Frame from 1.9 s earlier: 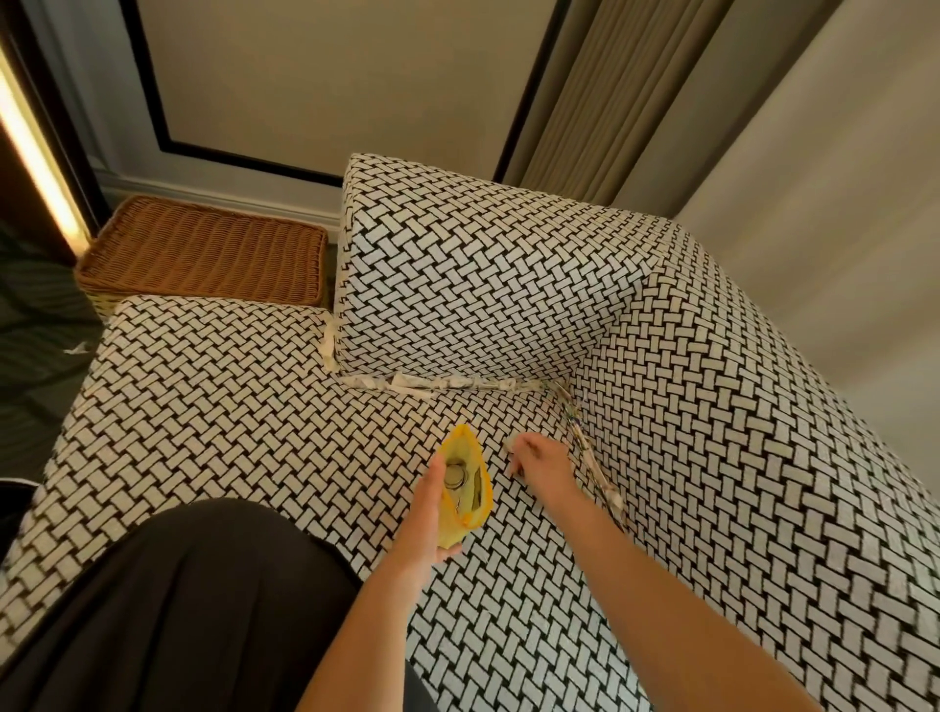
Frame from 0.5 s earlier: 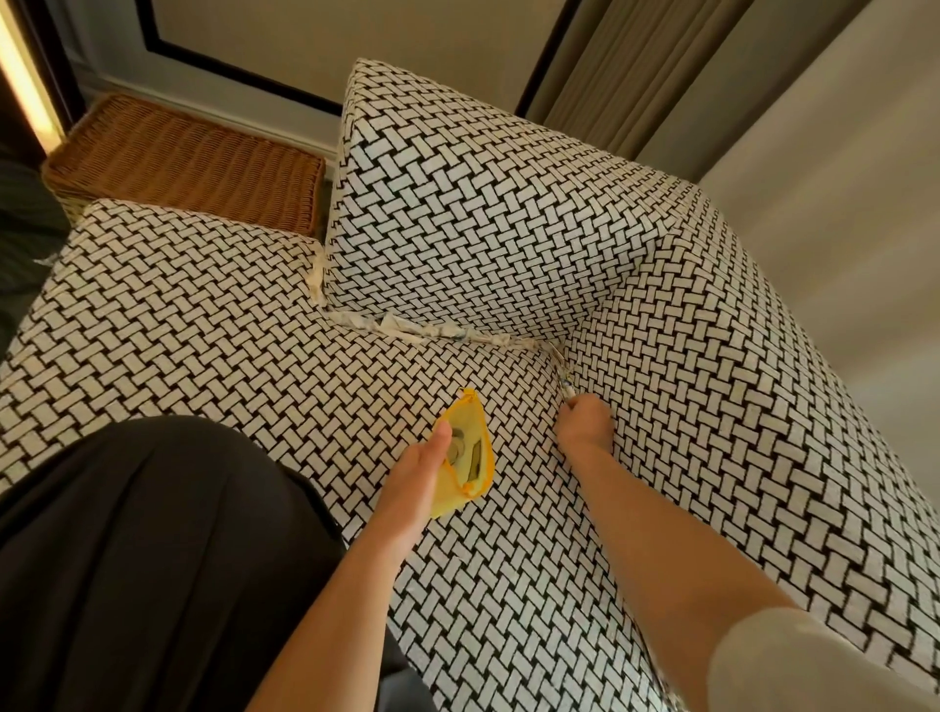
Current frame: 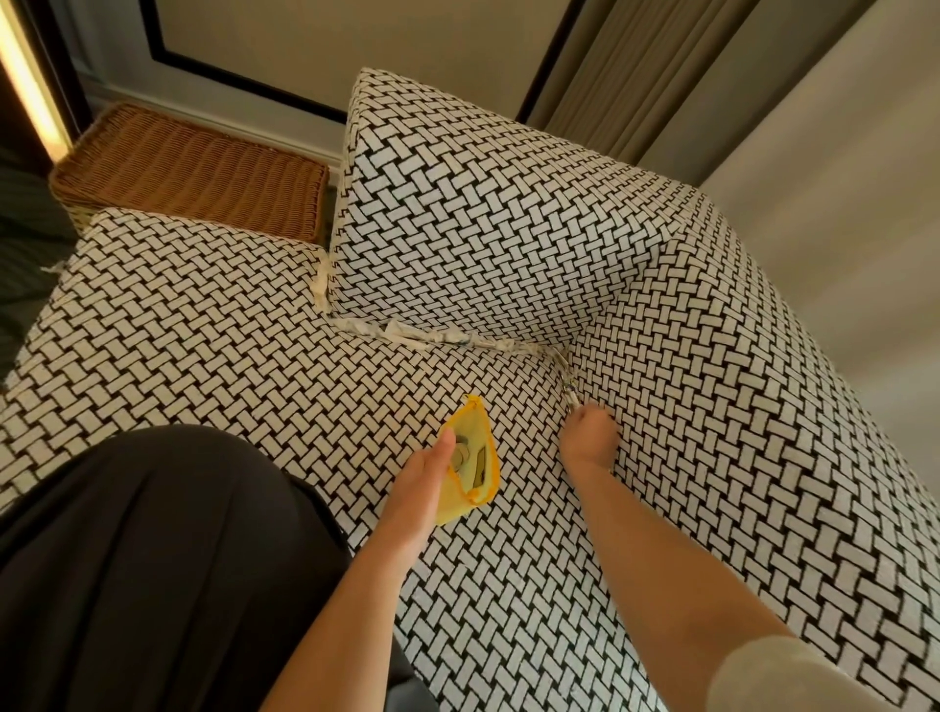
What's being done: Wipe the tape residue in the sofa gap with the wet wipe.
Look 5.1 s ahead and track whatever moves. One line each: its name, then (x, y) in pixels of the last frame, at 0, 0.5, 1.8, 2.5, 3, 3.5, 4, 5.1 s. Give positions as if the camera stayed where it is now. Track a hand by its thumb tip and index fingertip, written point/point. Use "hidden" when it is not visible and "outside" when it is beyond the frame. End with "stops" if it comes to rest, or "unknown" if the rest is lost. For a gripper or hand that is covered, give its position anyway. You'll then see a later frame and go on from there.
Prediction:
right hand: (577, 412)/(574, 421) (573, 413)/(575, 416) (579, 440)/(583, 432) (584, 434)/(581, 437) (580, 436)/(581, 444) (589, 426)/(590, 421) (530, 381)/(517, 383) (563, 390)/(564, 394)

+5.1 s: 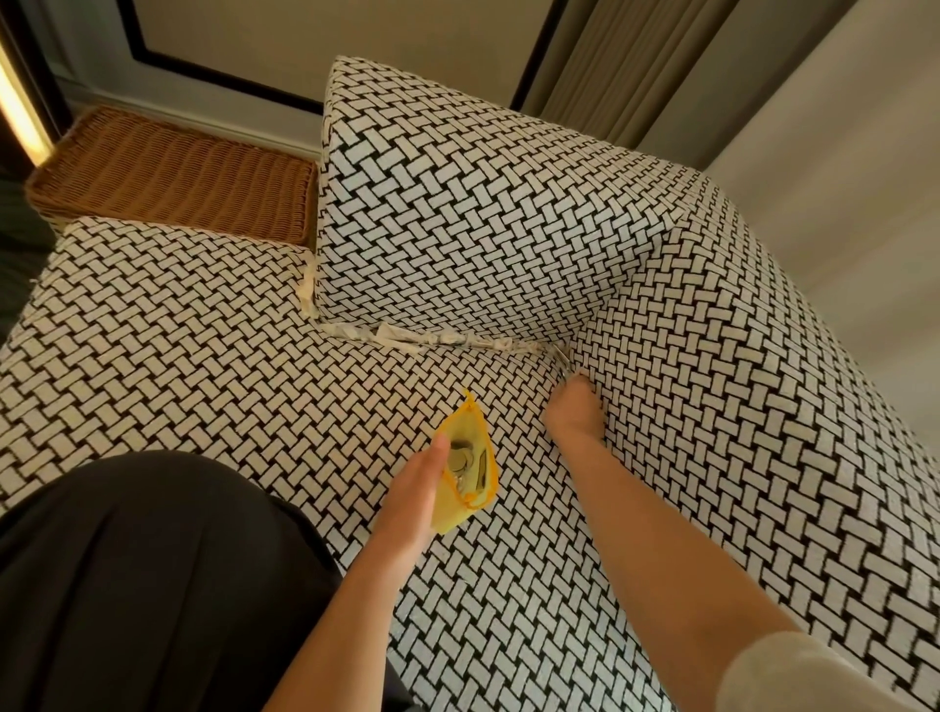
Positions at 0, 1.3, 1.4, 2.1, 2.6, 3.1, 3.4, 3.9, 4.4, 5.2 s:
right hand: (564, 389)/(566, 393) (507, 405)/(485, 414) (537, 387)/(520, 384) (562, 385)/(562, 384) (563, 383)/(568, 385) (562, 383)/(565, 380) (522, 398)/(509, 404) (543, 421)/(544, 389) (573, 411)/(571, 386) (576, 419)/(575, 396)

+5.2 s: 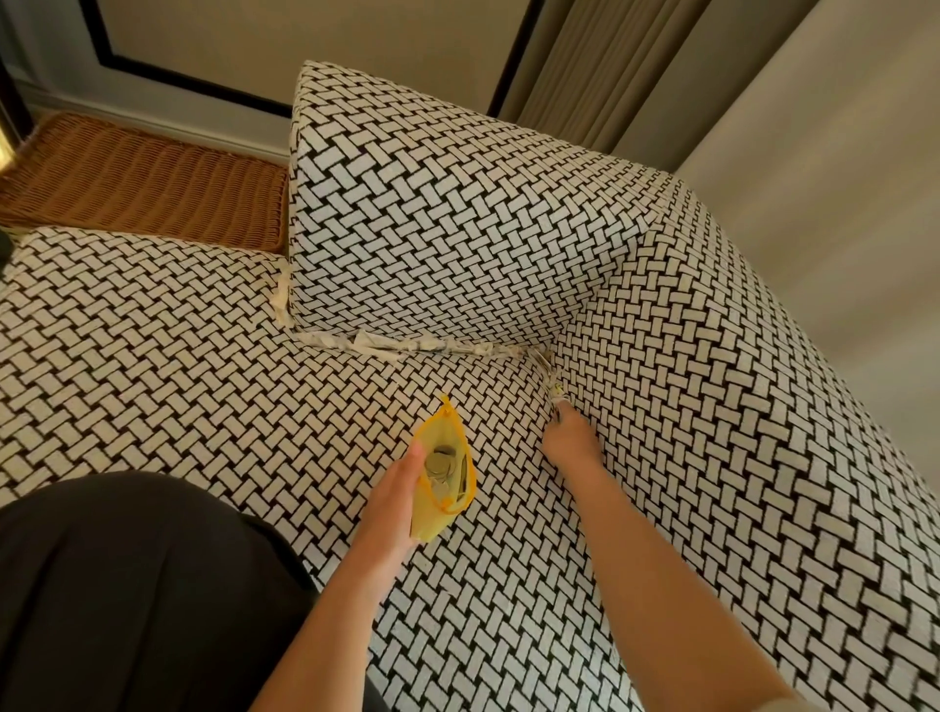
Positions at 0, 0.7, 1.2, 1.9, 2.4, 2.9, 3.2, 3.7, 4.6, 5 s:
yellow zip pouch: (444, 470) (444, 469) (454, 480) (478, 553) (474, 549) (475, 550) (477, 547) (484, 556) stops
left hand: (421, 443)/(442, 449) (419, 442)/(448, 448) (435, 454)/(455, 460) (472, 513)/(472, 534) (458, 515)/(470, 521) (460, 522)/(473, 521) (462, 514)/(468, 519) (476, 517)/(479, 530) (465, 524)/(474, 519) (469, 526)/(479, 525)
right hand: (558, 423)/(557, 399) (554, 416)/(549, 418) (528, 445)/(525, 448) (573, 518)/(568, 486) (583, 477)/(570, 450) (581, 458)/(588, 442) (562, 457)/(557, 470) (582, 522)/(570, 502) (585, 481)/(589, 471) (587, 490)/(590, 482)

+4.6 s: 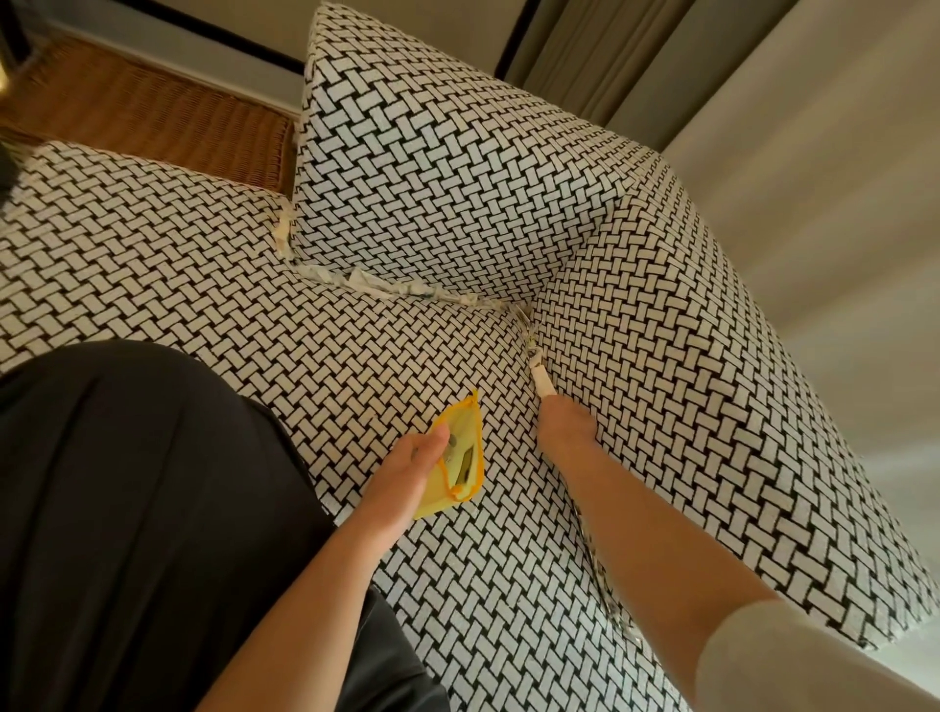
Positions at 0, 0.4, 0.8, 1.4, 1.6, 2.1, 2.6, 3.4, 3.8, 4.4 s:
right hand: (552, 420)/(556, 413) (552, 428)/(557, 424) (552, 433)/(553, 430) (553, 429)/(557, 437) (560, 434)/(558, 432) (494, 418)/(487, 415) (497, 405)/(482, 406) (546, 429)/(545, 431) (539, 435)/(534, 425) (541, 421)/(533, 421)

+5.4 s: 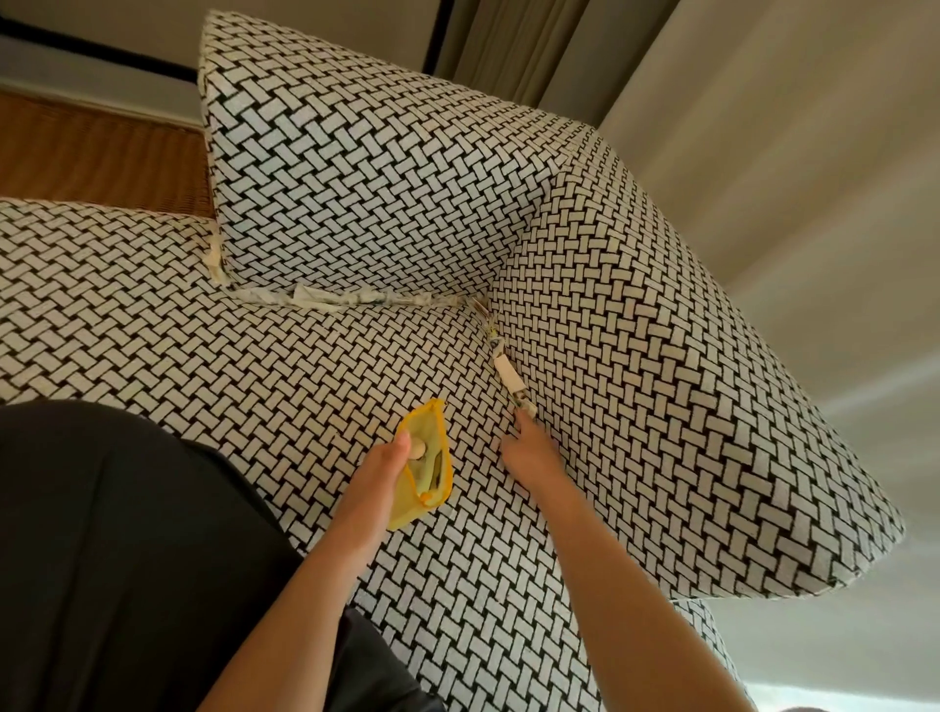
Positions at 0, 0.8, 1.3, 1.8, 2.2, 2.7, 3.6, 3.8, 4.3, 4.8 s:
left hand: (407, 420)/(430, 443) (410, 431)/(428, 444) (412, 434)/(431, 443) (413, 436)/(432, 446) (422, 437)/(423, 474) (419, 439)/(424, 456) (420, 437)/(432, 451) (420, 440)/(432, 453) (427, 445)/(423, 481) (424, 446)/(420, 469)
right hand: (505, 438)/(511, 408) (536, 456)/(525, 417) (516, 425)/(522, 414) (525, 423)/(530, 415) (526, 418)/(536, 410) (525, 421)/(530, 406) (524, 413)/(522, 412) (530, 417)/(528, 414) (524, 416)/(523, 402) (532, 405)/(528, 392)

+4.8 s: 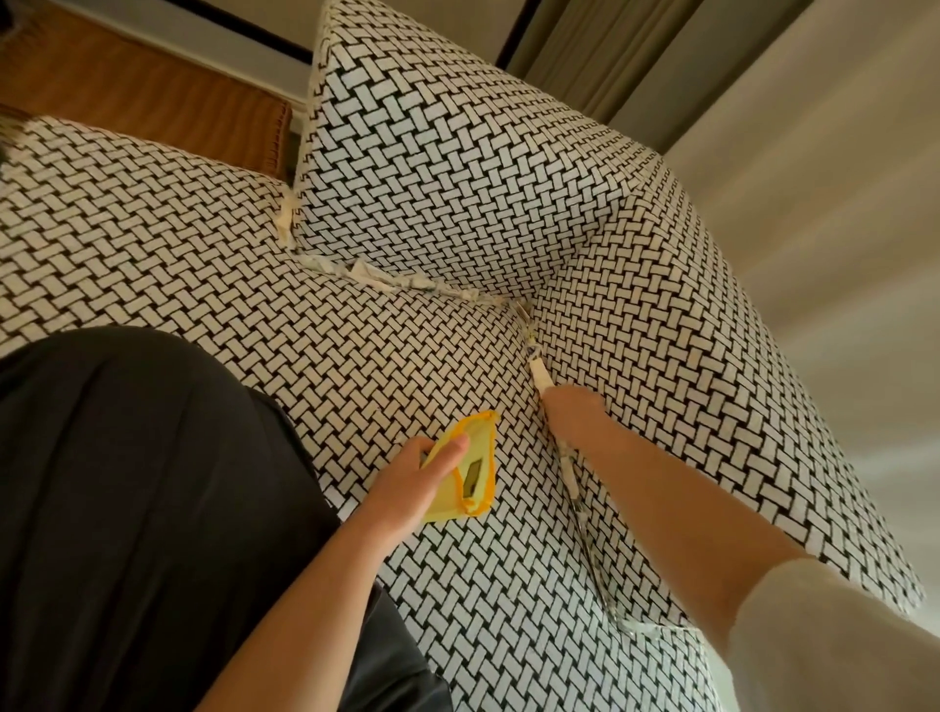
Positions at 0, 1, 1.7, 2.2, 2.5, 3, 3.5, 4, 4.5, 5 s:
yellow zip pouch: (464, 470) (464, 469) (474, 515) (472, 517) (471, 517) (481, 529) (486, 551) (483, 555) (467, 540) (464, 535)
left hand: (466, 436)/(451, 458) (468, 437)/(460, 459) (486, 480)/(461, 489) (490, 483)/(463, 495) (486, 480)/(460, 489) (495, 486)/(494, 497) (501, 513)/(493, 523) (491, 510)/(498, 545) (486, 499)/(466, 508) (476, 494)/(461, 492)
right hand: (562, 415)/(559, 403) (506, 423)/(497, 428) (573, 514)/(570, 482) (574, 503)/(574, 488) (580, 508)/(578, 497) (527, 516)/(515, 527) (580, 529)/(581, 531) (578, 530)/(577, 521) (565, 506)/(555, 530) (558, 527)/(539, 516)

